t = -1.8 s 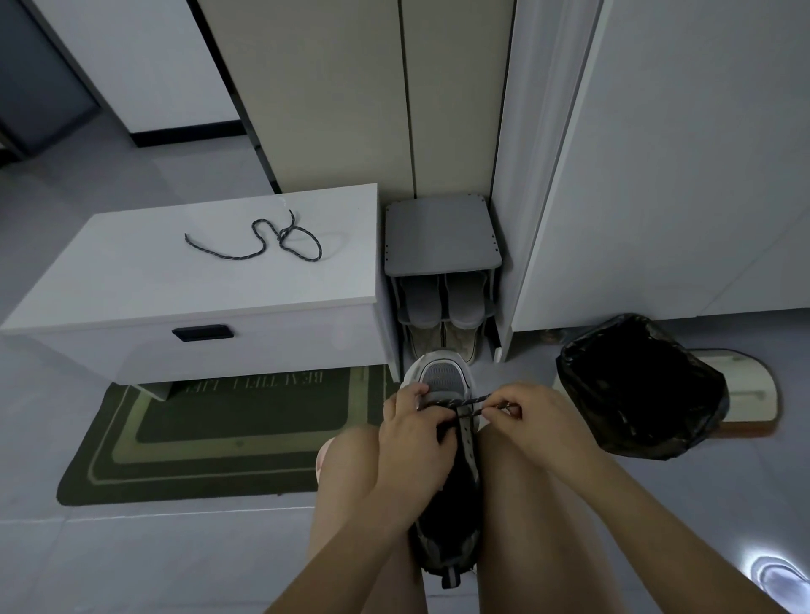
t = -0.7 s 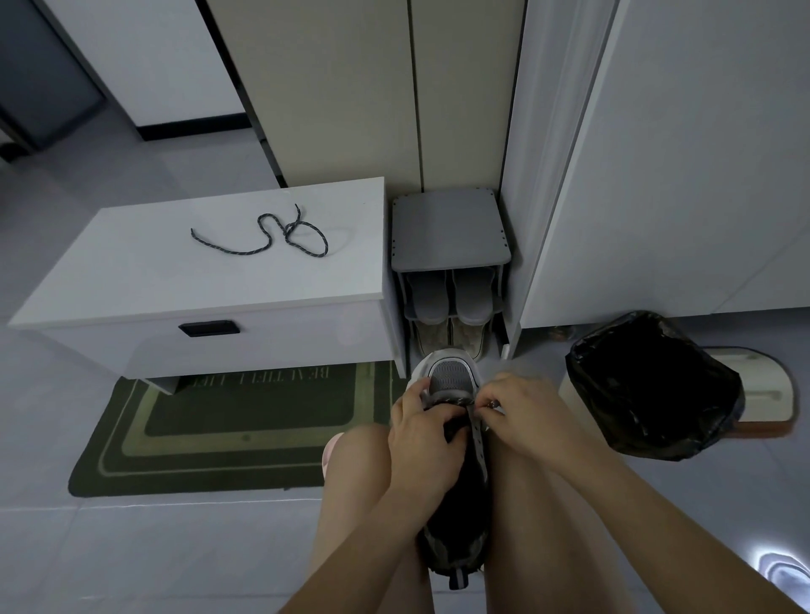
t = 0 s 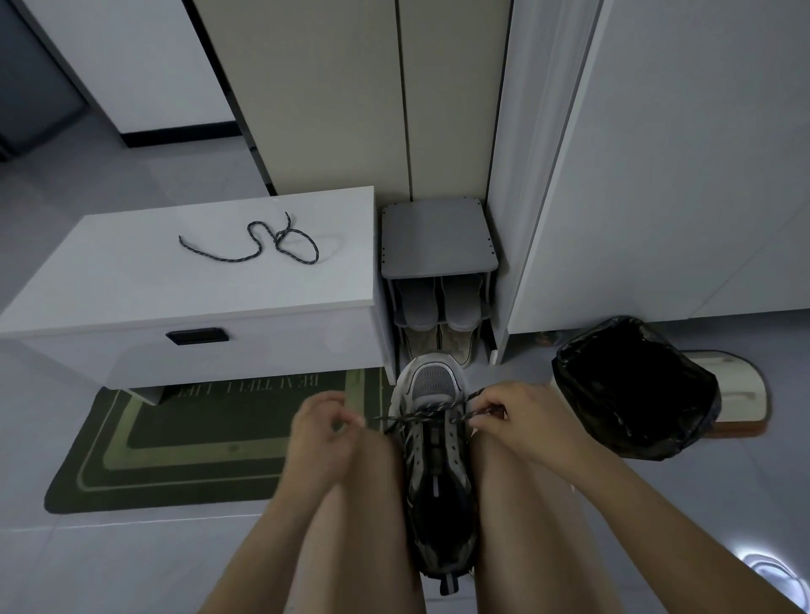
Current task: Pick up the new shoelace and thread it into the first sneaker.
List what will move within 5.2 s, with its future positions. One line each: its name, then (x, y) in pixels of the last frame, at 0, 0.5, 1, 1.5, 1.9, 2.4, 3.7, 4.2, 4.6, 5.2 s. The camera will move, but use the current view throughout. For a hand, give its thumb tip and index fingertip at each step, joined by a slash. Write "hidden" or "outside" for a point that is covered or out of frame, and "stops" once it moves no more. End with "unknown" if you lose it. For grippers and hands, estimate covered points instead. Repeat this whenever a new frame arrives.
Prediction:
dark speckled shoelace: (430, 411) (429, 412) (471, 404) (429, 413) (401, 427) (442, 409) (439, 413) (418, 412) (457, 369) (410, 374)
left hand: (358, 422)/(361, 424) (341, 427)/(342, 408) (444, 406)/(444, 404) (344, 435)/(349, 437) (282, 457)/(284, 459) (422, 414)/(427, 405) (404, 409)/(409, 405) (423, 370)/(418, 393) (376, 361)/(391, 368) (390, 417)/(392, 412)
right hand: (467, 414)/(468, 406) (471, 418)/(473, 409) (488, 398)/(496, 410) (480, 408)/(487, 392) (473, 400)/(476, 404) (466, 400)/(469, 406) (464, 428)/(465, 409) (423, 394)/(431, 393) (448, 272)/(439, 284) (367, 312)/(370, 318)

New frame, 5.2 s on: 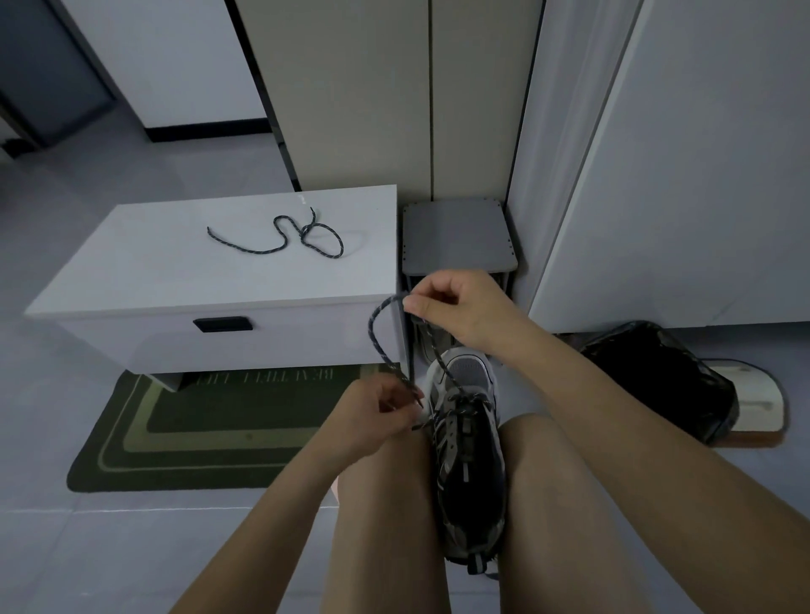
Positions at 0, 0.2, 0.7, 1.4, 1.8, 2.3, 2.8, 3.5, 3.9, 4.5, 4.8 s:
dark speckled shoelace: (440, 363) (440, 366) (448, 365) (418, 380) (434, 396) (448, 399) (446, 401) (441, 398) (444, 393) (460, 403) (494, 406)
left hand: (417, 404)/(420, 400) (397, 379)/(400, 385) (413, 382)/(410, 385) (438, 403)/(437, 404) (412, 395)/(411, 399) (444, 397)/(436, 402) (450, 402)/(438, 412) (462, 432)/(441, 415) (442, 399)/(436, 416) (454, 427)/(442, 403) (451, 429)/(443, 411)
right hand: (403, 301)/(406, 307) (405, 305)/(409, 311) (405, 305)/(408, 311) (399, 337)/(390, 314) (462, 402)/(455, 404) (456, 404)/(451, 400) (450, 407)/(446, 403) (455, 414)/(453, 417) (459, 423)/(460, 420) (481, 409)/(481, 410) (598, 391)/(601, 398)

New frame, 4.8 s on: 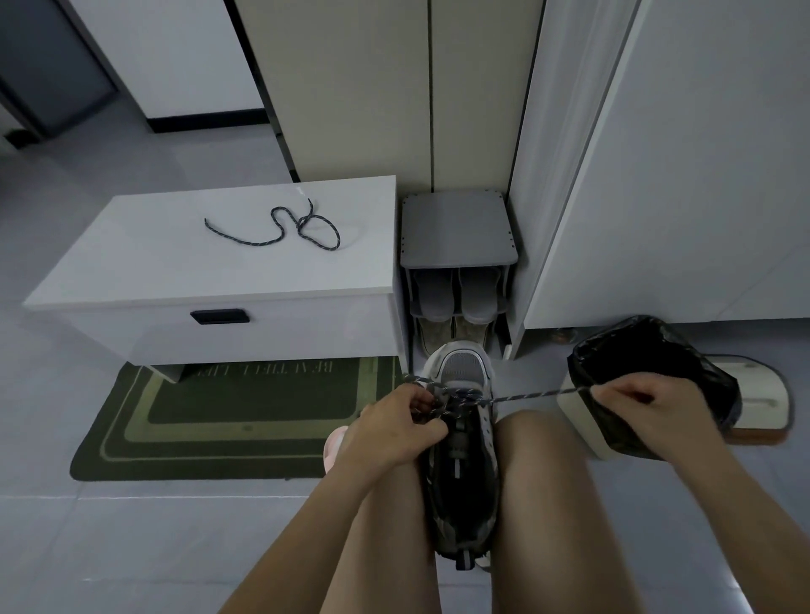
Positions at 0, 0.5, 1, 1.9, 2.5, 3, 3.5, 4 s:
gray and black sneaker: (461, 452) (458, 452) (460, 452) (459, 454) (463, 424) (474, 470) (475, 458) (476, 455)
dark speckled shoelace: (487, 401) (432, 391) (485, 401) (492, 399) (517, 399) (477, 408) (469, 401) (470, 400)
left hand: (442, 425)/(436, 406) (437, 423)/(431, 419) (434, 423)/(424, 427) (404, 411)/(394, 428) (520, 450)/(531, 465) (497, 434)/(487, 439) (472, 425)/(474, 402) (476, 418)/(478, 408)
right hand: (593, 387)/(596, 394) (444, 401)/(448, 395) (583, 409)/(584, 411) (623, 368)/(641, 391) (562, 363)/(558, 382) (508, 435)/(494, 435) (493, 409)/(492, 410) (477, 414)/(483, 410)

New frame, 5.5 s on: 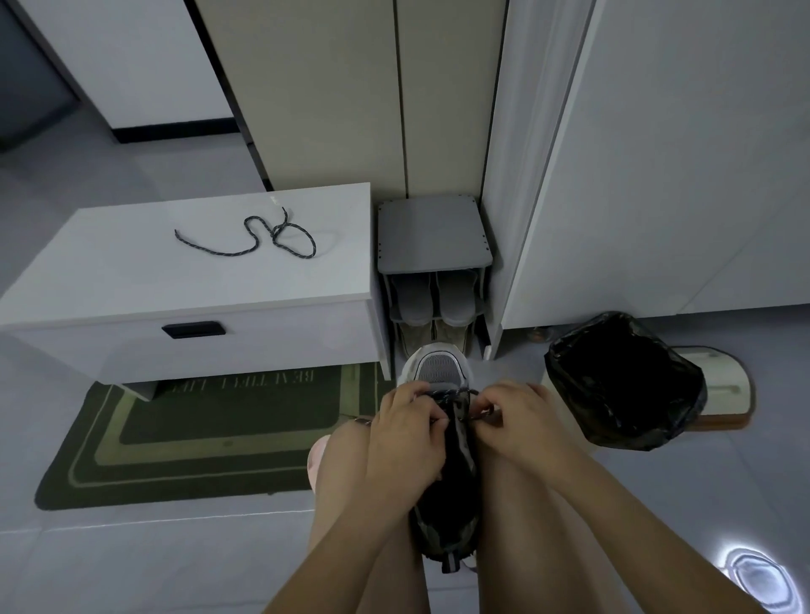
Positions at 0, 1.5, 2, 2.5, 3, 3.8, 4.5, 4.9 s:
dark speckled shoelace: (456, 399) (437, 405) (438, 400) (434, 379) (435, 389) (393, 383) (414, 398) (415, 396)
left hand: (440, 411)/(443, 413) (412, 408)/(420, 401) (410, 398)/(408, 399) (361, 359)/(373, 362) (361, 400)/(363, 407) (375, 384)/(372, 383) (409, 401)/(403, 405) (424, 406)/(416, 407)
right hand: (471, 417)/(467, 409) (456, 415)/(459, 414) (455, 402)/(462, 398) (406, 318)/(410, 333) (420, 283)/(415, 297) (398, 398)/(400, 401) (429, 416)/(433, 421) (434, 417)/(436, 418)

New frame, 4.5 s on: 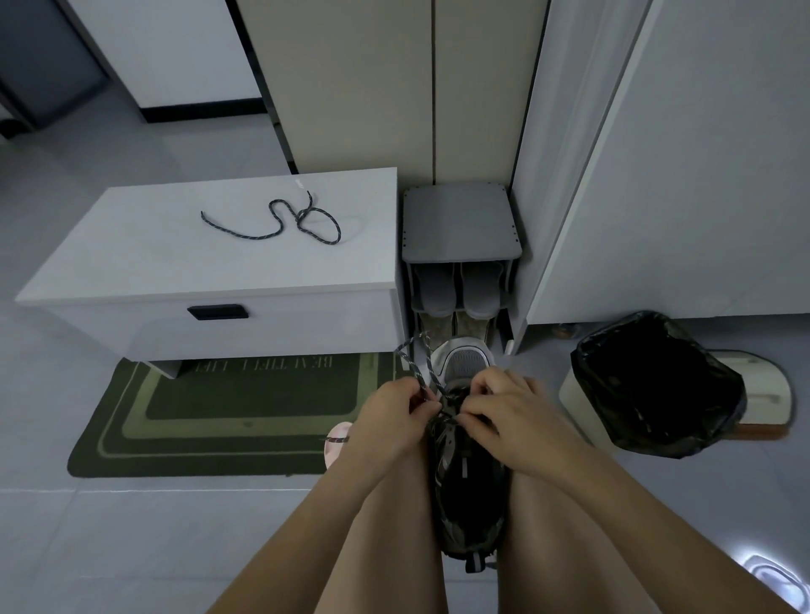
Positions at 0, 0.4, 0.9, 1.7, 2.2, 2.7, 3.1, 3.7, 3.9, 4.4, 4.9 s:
dark speckled shoelace: (440, 394) (441, 392) (438, 390) (470, 410) (445, 393) (484, 407) (453, 404) (471, 410) (467, 406) (496, 408) (497, 407)
left hand: (435, 396)/(428, 400) (450, 402)/(442, 403) (469, 443)/(440, 419) (467, 443)/(446, 412) (450, 440)/(436, 424) (448, 437)/(437, 429) (445, 436)/(433, 425) (439, 421)/(422, 442) (430, 411)/(427, 426) (470, 432)/(449, 401) (453, 429)/(444, 420)
right hand: (456, 414)/(459, 418) (461, 414)/(462, 415) (461, 416)/(466, 415) (539, 403)/(554, 397) (467, 423)/(474, 422) (579, 397)/(586, 395) (461, 418)/(466, 412) (541, 412)/(545, 423) (561, 413)/(567, 423) (582, 392)/(583, 401) (606, 397)/(614, 409)

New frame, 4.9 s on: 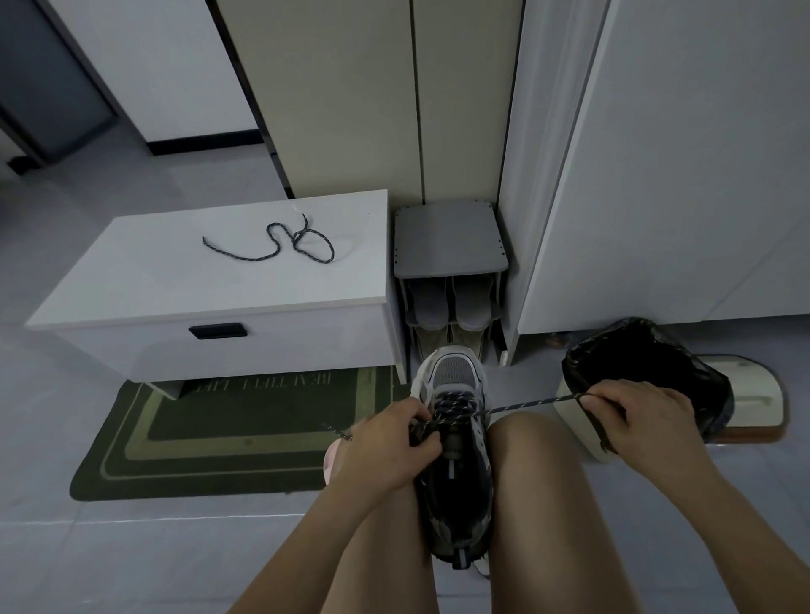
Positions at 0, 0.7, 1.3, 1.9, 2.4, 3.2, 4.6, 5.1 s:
gray and black sneaker: (454, 454) (451, 404) (470, 461) (468, 458) (465, 460) (454, 454) stops
dark speckled shoelace: (481, 410) (484, 388) (465, 409) (461, 409) (460, 407) (435, 415) (435, 415) (454, 410)
left hand: (439, 432)/(431, 424) (534, 425)/(526, 413) (473, 422)/(480, 414) (468, 441)/(470, 429) (466, 435)/(470, 428) (345, 445)/(352, 438) (360, 449)/(363, 450) (443, 419)/(428, 428)
right hand: (584, 397)/(592, 409) (532, 344)/(527, 357) (495, 442)/(494, 427) (490, 424)/(490, 430) (463, 440)/(474, 428) (464, 445)/(488, 410) (466, 438)/(474, 413) (462, 428)/(478, 421)

